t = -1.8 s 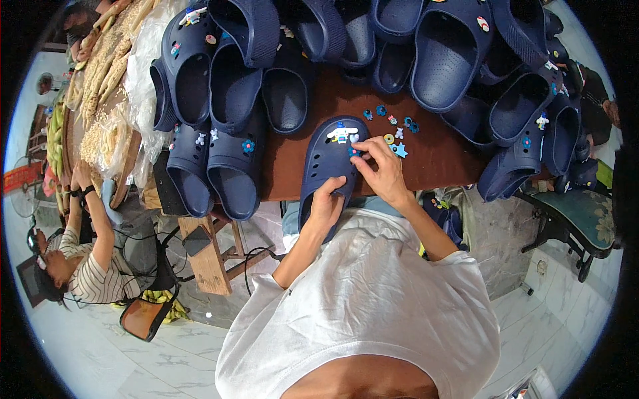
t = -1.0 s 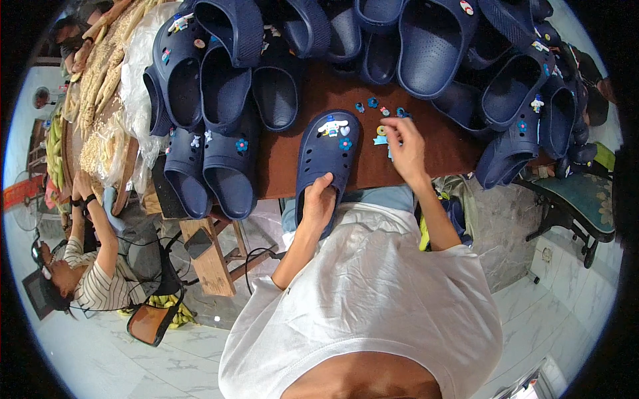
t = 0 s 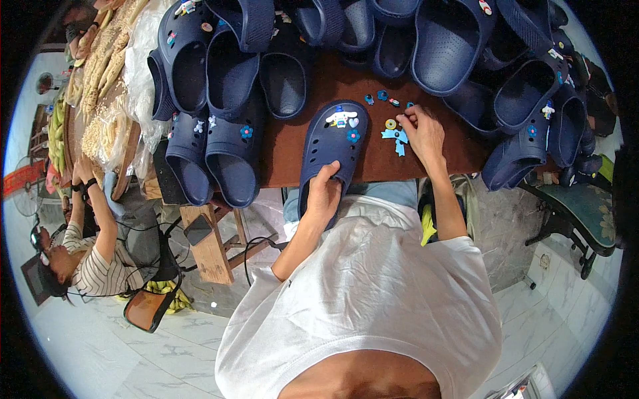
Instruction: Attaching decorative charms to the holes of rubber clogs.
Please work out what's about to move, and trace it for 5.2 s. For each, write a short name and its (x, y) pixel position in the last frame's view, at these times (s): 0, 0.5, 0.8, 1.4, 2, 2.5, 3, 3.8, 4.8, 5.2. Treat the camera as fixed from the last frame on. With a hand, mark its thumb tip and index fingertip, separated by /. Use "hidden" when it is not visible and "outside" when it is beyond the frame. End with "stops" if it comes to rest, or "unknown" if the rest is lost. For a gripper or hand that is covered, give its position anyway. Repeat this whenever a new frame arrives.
small white figure charm: (399, 123) (372, 139) (354, 146) stops
blue flower charm: (410, 107) (410, 107) (410, 107) (410, 107) (410, 107) (410, 107) (410, 107) (410, 107) (357, 159) (355, 159)
right hand: (402, 118)/(408, 114) (374, 145)/(375, 134) (358, 151)/(360, 144) (360, 152)/(360, 147) (360, 153)/(358, 148) (360, 136)/(364, 128) (360, 138)/(359, 130) (420, 118)/(422, 109) (362, 155)/(360, 153) (359, 156)/(360, 153)

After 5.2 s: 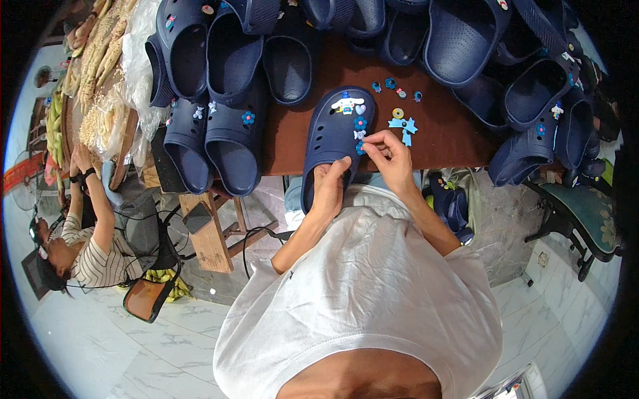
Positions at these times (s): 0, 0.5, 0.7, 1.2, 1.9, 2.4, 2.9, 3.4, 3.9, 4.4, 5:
blue flower charm: (360, 124) (361, 123) (360, 123) (361, 123) (364, 125) (370, 134) (377, 140) (379, 142) stops
small white figure charm: (359, 135) (360, 134) (360, 135) (361, 135) (363, 137) (367, 147) (372, 152) (374, 153) (375, 152) stops
blue flower charm: (360, 148) (359, 147) (360, 148) (361, 147) (363, 149) (364, 159) (368, 163) (370, 164) (371, 164) stops
pink and blue charm: (401, 93) (401, 93) (401, 93) (401, 93) (401, 93) (401, 94) (400, 96) (376, 106) (362, 114) (368, 108) (366, 116)
left hand: (345, 160)/(347, 149) (344, 159)/(347, 160) (344, 156)/(348, 159) (324, 150)/(333, 140) (320, 145)/(331, 130) (323, 147)/(332, 134) (330, 147)/(342, 136) (334, 146)/(346, 136) (338, 147)/(348, 136) stops
right hand: (365, 145)/(366, 142) (366, 150)/(365, 143) (368, 156)/(365, 144) (419, 112)/(415, 103) (407, 118)/(409, 112) (409, 98)/(410, 92) (399, 103)/(400, 97) (378, 112)/(380, 104) (369, 118)/(372, 112) (371, 113)/(375, 104) (371, 120)/(373, 112)

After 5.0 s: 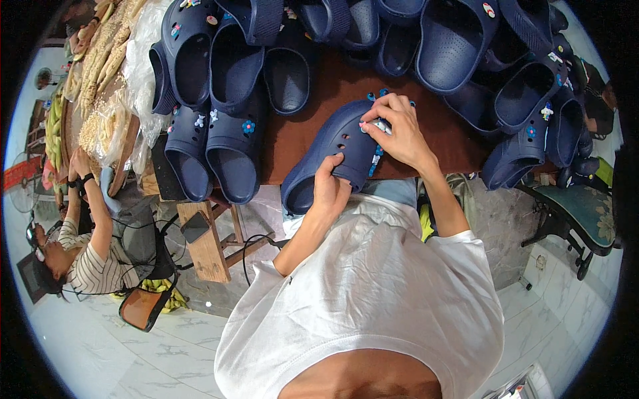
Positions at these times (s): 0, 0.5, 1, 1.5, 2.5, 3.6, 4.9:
blue flower charm: (379, 152) (381, 148) (381, 147) (376, 143) (372, 139) (363, 140) hidden
small white figure charm: (375, 160) (376, 159) (375, 157) (370, 154) (367, 149) (360, 152) (377, 162)
blue flower charm: (372, 170) (372, 170) (372, 168) (367, 165) (365, 161) (357, 162) (372, 173)
pink and blue charm: (362, 125) (362, 122) (360, 120) (354, 119) (349, 117) (339, 119) hidden
light blue lettering charm: (389, 136) (389, 136) (389, 136) (389, 136) (389, 136) (389, 136) (342, 146)
small round blue charm: (412, 104) (412, 104) (412, 104) (412, 104) (411, 106) (399, 113) (399, 113)
left hand: (339, 155)/(349, 145) (340, 154)/(348, 144) (340, 151)/(347, 142) (331, 148)/(341, 139) (324, 147)/(335, 136) (310, 152)/(323, 140) (331, 150)/(345, 144)
right hand: (367, 129)/(369, 121) (364, 125)/(365, 103) (364, 121)/(364, 103) (377, 125)/(378, 109) (416, 111)/(418, 103) (406, 124)/(409, 117) (355, 142)/(355, 136)

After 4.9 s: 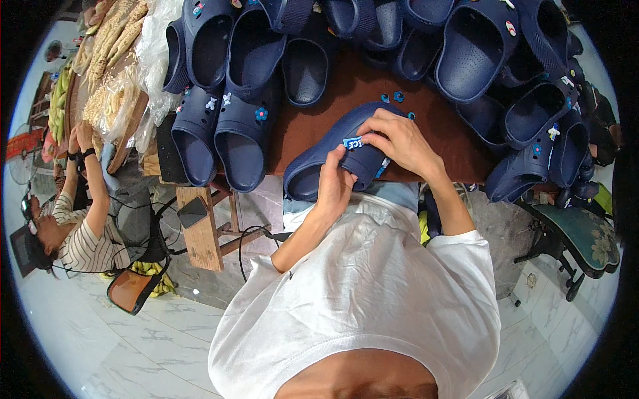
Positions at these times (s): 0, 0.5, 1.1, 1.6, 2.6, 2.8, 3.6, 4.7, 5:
navy rubber clog: (341, 155) (340, 155) (340, 152) (342, 150) (349, 142) (368, 141) (426, 159) outside outside
blue flower charm: hidden hidden hidden hidden (386, 136) (404, 137) (462, 177) hidden hidden
small white figure charm: (385, 163) (385, 163) (385, 160) (385, 157) (380, 145) (396, 147) (450, 186) hidden hidden
blue flower charm: (379, 173) (380, 172) (379, 170) (380, 166) (374, 154) (389, 157) (440, 193) hidden hidden
pink and blue charm: hidden hidden hidden hidden (369, 111) (386, 109) (456, 140) hidden hidden
light blue lettering charm: (352, 143) (348, 146) (345, 143) (348, 134) (340, 123) (354, 126) (419, 143) hidden hidden
left hand: (342, 145)/(355, 142) (354, 144)/(349, 137) (351, 141)/(347, 134) (353, 142)/(352, 137) (337, 147)/(333, 152) (349, 153)/(349, 157) (406, 190)/(415, 178) (384, 6)/(371, 4) outside/(353, 3)
right hand: (366, 141)/(367, 134) (363, 138)/(364, 130) (360, 136)/(361, 131) (378, 122)/(374, 115) (373, 176)/(386, 156) (360, 195)/(392, 158) (376, 197)/(398, 178) (402, 126)/(403, 106) (404, 164)/(413, 147)

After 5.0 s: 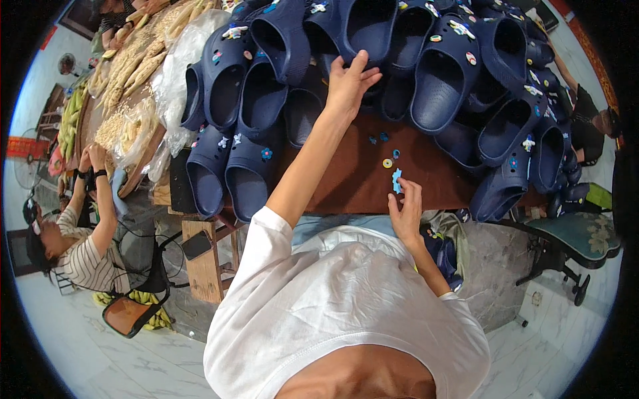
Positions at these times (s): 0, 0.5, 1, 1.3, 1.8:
light blue star charm: (397, 176) (396, 163) (391, 157) stops
light blue bar charm: (396, 187) (394, 174) (390, 166) stops
left hand: (364, 52)/(342, 56) (379, 164)/(371, 128) (385, 169)/(388, 140) (370, 179)/(369, 154) (370, 192)/(367, 170)
right hand: (392, 196)/(399, 179) (393, 180)/(408, 160) (391, 174)/(400, 152) (447, 203)/(448, 202) (431, 268)/(446, 260)

